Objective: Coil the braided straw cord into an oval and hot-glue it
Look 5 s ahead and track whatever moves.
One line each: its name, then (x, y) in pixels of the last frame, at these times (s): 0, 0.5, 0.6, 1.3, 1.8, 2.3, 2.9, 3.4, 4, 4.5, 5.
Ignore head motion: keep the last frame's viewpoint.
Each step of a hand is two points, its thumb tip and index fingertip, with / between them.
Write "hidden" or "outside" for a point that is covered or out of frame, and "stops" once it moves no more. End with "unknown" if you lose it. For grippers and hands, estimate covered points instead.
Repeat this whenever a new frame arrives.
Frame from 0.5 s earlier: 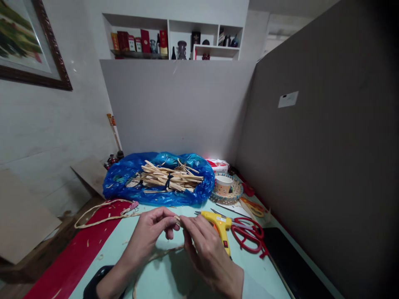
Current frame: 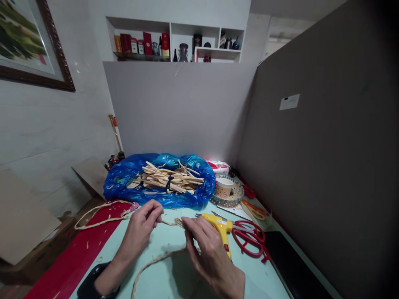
braided straw cord with oval coil: (180, 223) (185, 216) (184, 216) (187, 215) (187, 214) (188, 213) (189, 212) (188, 212) (184, 240) (182, 266) (184, 272)
left hand: (168, 208)/(168, 208) (170, 210)/(174, 213) (170, 210)/(174, 210) (174, 218)/(162, 240) (172, 216)/(173, 215) (163, 217)/(155, 238) (166, 235)/(156, 245) (171, 265)/(167, 275) (175, 227)/(176, 227) (170, 228)/(169, 234) (173, 235)/(171, 237)
right hand: (189, 233)/(179, 221) (192, 226)/(182, 216) (193, 226)/(183, 216) (189, 223)/(185, 215) (186, 225)/(184, 215) (186, 224)/(186, 213) (192, 221)/(187, 212) (195, 223)/(186, 214) (180, 249)/(182, 214) (182, 246)/(175, 251) (194, 247)/(181, 252)

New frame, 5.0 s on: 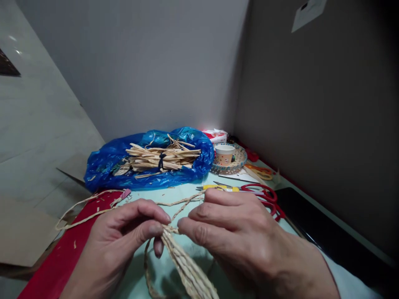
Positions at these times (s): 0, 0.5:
braided straw cord with oval coil: (187, 267) (192, 276)
left hand: (165, 220)/(164, 222) (178, 227)/(172, 239)

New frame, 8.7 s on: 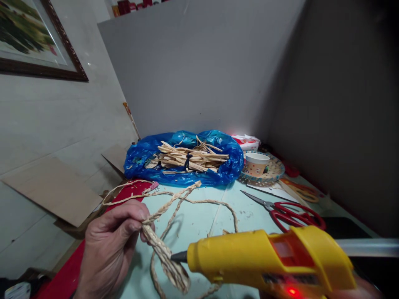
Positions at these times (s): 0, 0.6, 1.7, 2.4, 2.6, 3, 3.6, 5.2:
braided straw cord with oval coil: (166, 256) (164, 236) (199, 296) (197, 267) (198, 269) (197, 265) (195, 246) (203, 260)
left hand: (145, 222)/(141, 219) (143, 210)/(140, 207) (181, 240)/(183, 249) (182, 229)/(179, 229) (179, 230)/(178, 227) (182, 228)/(182, 227) (171, 225)/(177, 226) unknown

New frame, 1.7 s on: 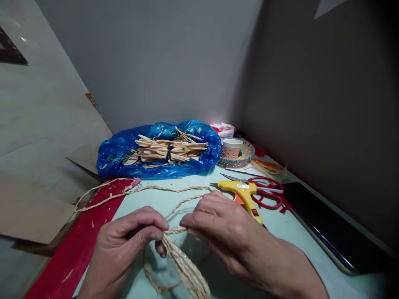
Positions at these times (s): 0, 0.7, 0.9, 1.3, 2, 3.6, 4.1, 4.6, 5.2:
braided straw cord with oval coil: (185, 267) (183, 245) (184, 246) (183, 244) (179, 227) (186, 236) (184, 233) (179, 230) (176, 218)
left hand: (165, 226)/(168, 232) (166, 215)/(164, 216) (164, 217)/(163, 215) (166, 215)/(167, 214) (154, 213)/(161, 213) unknown
right hand: (194, 230)/(182, 235) (201, 239)/(194, 257) (197, 239)/(197, 256) (199, 255)/(189, 253) (195, 244)/(187, 232) (211, 221)/(193, 193) (211, 225)/(199, 201) (209, 227)/(189, 215) (202, 219)/(195, 208)

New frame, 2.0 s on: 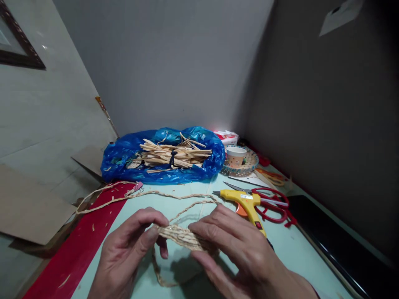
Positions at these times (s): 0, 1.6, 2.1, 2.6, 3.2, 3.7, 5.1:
braided straw cord with oval coil: (182, 238) (190, 248) (188, 246) (182, 241) (179, 228) (185, 239) (185, 224)
right hand: (198, 257)/(190, 244) (214, 234)/(197, 203) (215, 238)/(203, 212) (212, 240)/(193, 226) (205, 230)/(199, 219) (199, 245)/(193, 240) (205, 223)/(200, 215)

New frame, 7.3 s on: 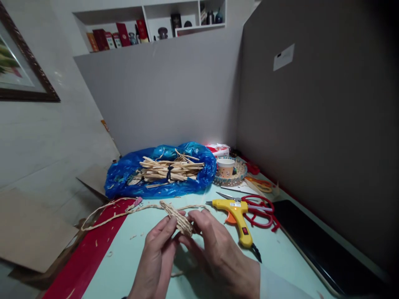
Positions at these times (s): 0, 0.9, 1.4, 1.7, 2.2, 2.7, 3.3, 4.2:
braided straw cord with oval coil: (178, 218) (189, 233) (187, 234) (187, 230) (193, 232) (207, 228) (218, 218) (213, 210)
left hand: (179, 215)/(183, 215) (198, 235)/(198, 237) (192, 226)/(194, 239) (193, 228)/(196, 239) (185, 218)/(190, 229) (155, 207)/(154, 203) (172, 194)/(172, 189) (179, 156)/(182, 152)
right hand: (185, 239)/(184, 216) (188, 226)/(201, 211) (188, 225)/(192, 201) (189, 222)/(192, 200) (198, 201)/(199, 190) (214, 185)/(212, 179) (209, 189)/(207, 185) (208, 186)/(207, 196)

